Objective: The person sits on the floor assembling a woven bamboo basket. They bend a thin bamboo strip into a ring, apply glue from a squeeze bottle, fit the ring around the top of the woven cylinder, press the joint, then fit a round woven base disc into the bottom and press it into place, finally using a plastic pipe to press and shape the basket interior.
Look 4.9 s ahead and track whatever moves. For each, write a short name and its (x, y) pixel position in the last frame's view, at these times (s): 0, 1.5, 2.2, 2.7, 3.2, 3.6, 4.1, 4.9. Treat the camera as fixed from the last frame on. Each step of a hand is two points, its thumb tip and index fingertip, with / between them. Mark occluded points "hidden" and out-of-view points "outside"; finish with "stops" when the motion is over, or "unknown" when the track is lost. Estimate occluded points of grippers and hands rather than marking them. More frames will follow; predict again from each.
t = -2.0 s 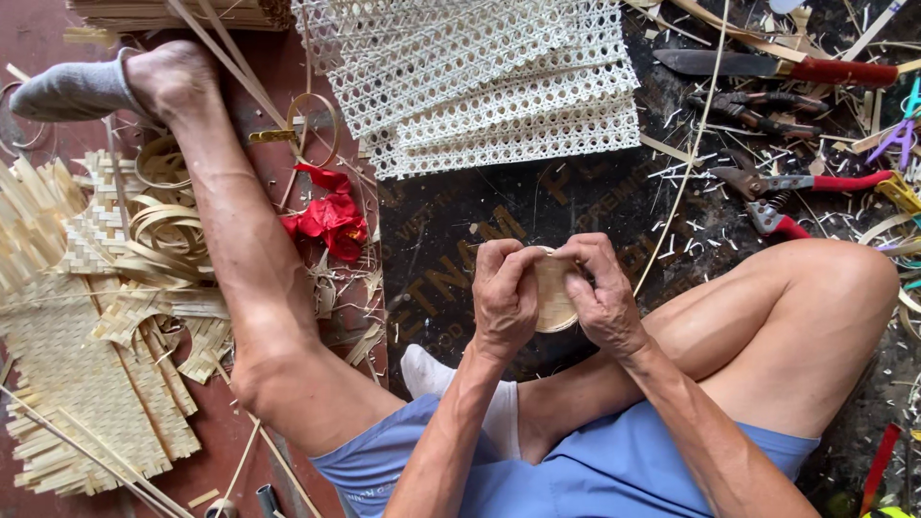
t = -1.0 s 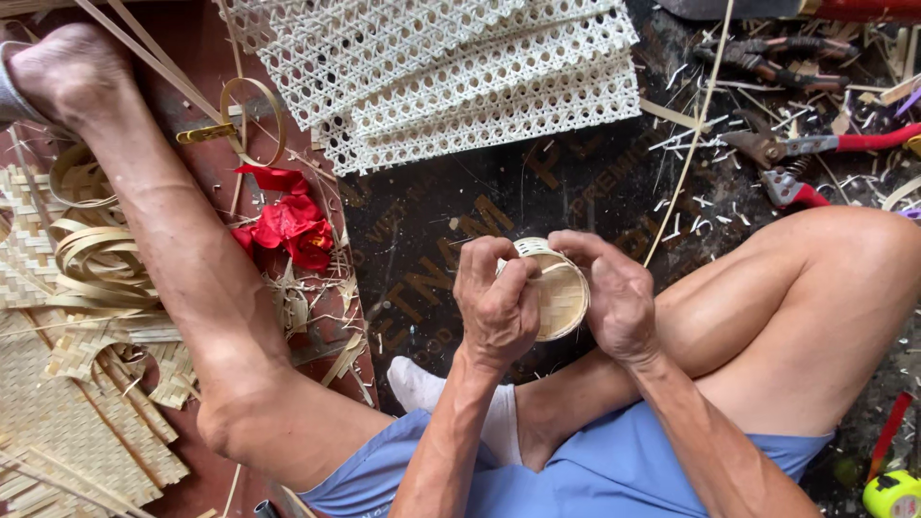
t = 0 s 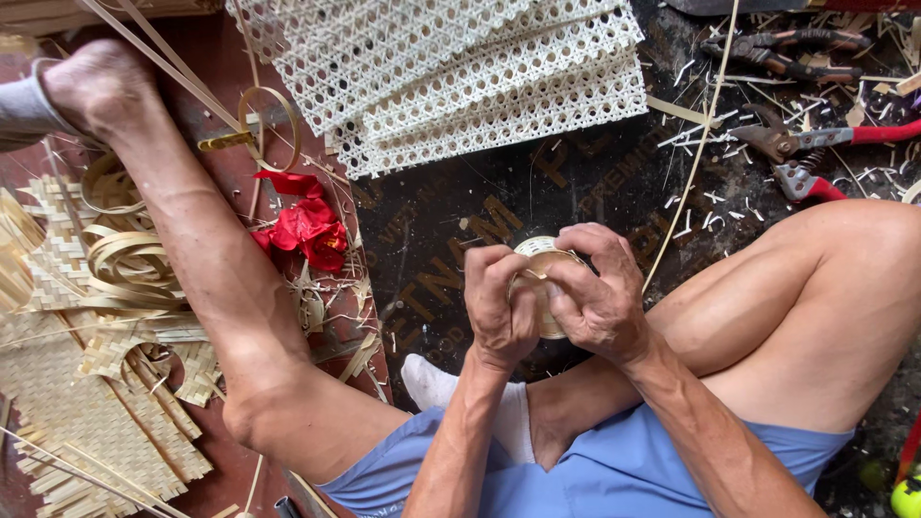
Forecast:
left hand: (528, 276)/(527, 268) (522, 279)/(521, 253) (524, 274)/(515, 242) (528, 285)/(537, 247) (531, 284)/(538, 236) (519, 282)/(515, 239) (502, 292)/(490, 260) (521, 329)/(483, 279)
right hand: (553, 282)/(552, 264) (547, 257)/(547, 252) (554, 248)/(546, 224) (581, 242)/(567, 238) (556, 237)/(551, 234) (555, 250)/(555, 239) (611, 229)/(593, 225) (600, 294)/(584, 260)

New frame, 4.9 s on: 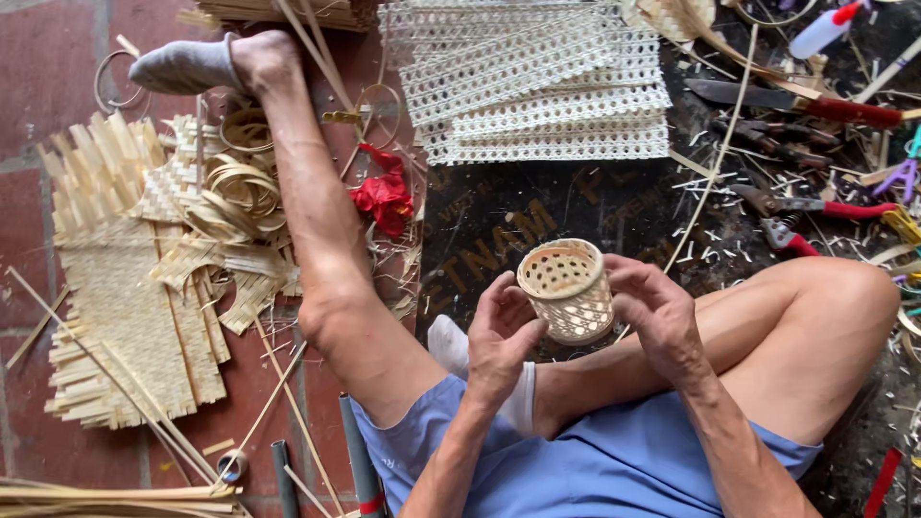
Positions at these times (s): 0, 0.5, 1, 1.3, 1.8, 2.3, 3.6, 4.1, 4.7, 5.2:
small woven bamboo basket: (567, 291) (552, 297) (556, 296) (556, 297) (558, 297) (556, 306) (548, 271) (548, 271) (548, 271) (551, 280)
grey plastic pipe with red tape: (360, 458) (360, 458) (360, 458) (360, 458) (360, 458) (360, 458) hidden (334, 454) (730, 294) (629, 308)
left hand: (542, 320)/(518, 274) (519, 310)/(513, 287) (526, 316)/(526, 297) (531, 315)/(532, 298) (528, 304)/(530, 286) (531, 328)/(519, 300) (349, 322)/(342, 310) (372, 437)/(351, 433) (532, 344)/(497, 298) (576, 343)/(507, 280)
right hand: (613, 300)/(604, 275) (594, 305)/(591, 289) (558, 343)/(544, 307) (559, 339)/(549, 306) (564, 341)/(561, 325) (598, 313)/(590, 301) (679, 224)/(674, 211) (601, 251)/(599, 238) (727, 389)/(708, 367) (698, 354)/(696, 348)

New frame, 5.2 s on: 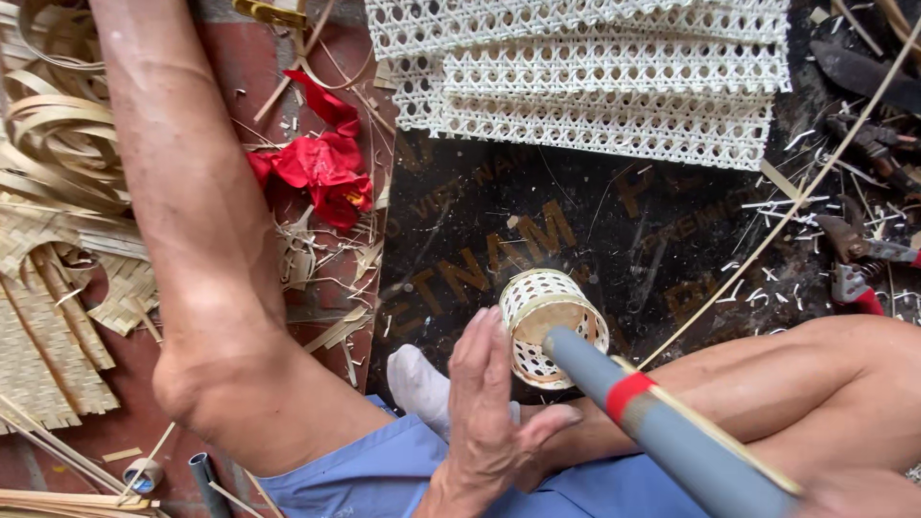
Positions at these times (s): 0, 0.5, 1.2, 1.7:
grey plastic pipe with red tape: (669, 432) (612, 410) (659, 411) (592, 389)
left hand: (571, 407)/(495, 327) (582, 383)/(516, 301) (590, 413)/(515, 299) (590, 382)/(529, 313)
right hand: outside/(750, 505) (680, 511)/(678, 496) outside outside

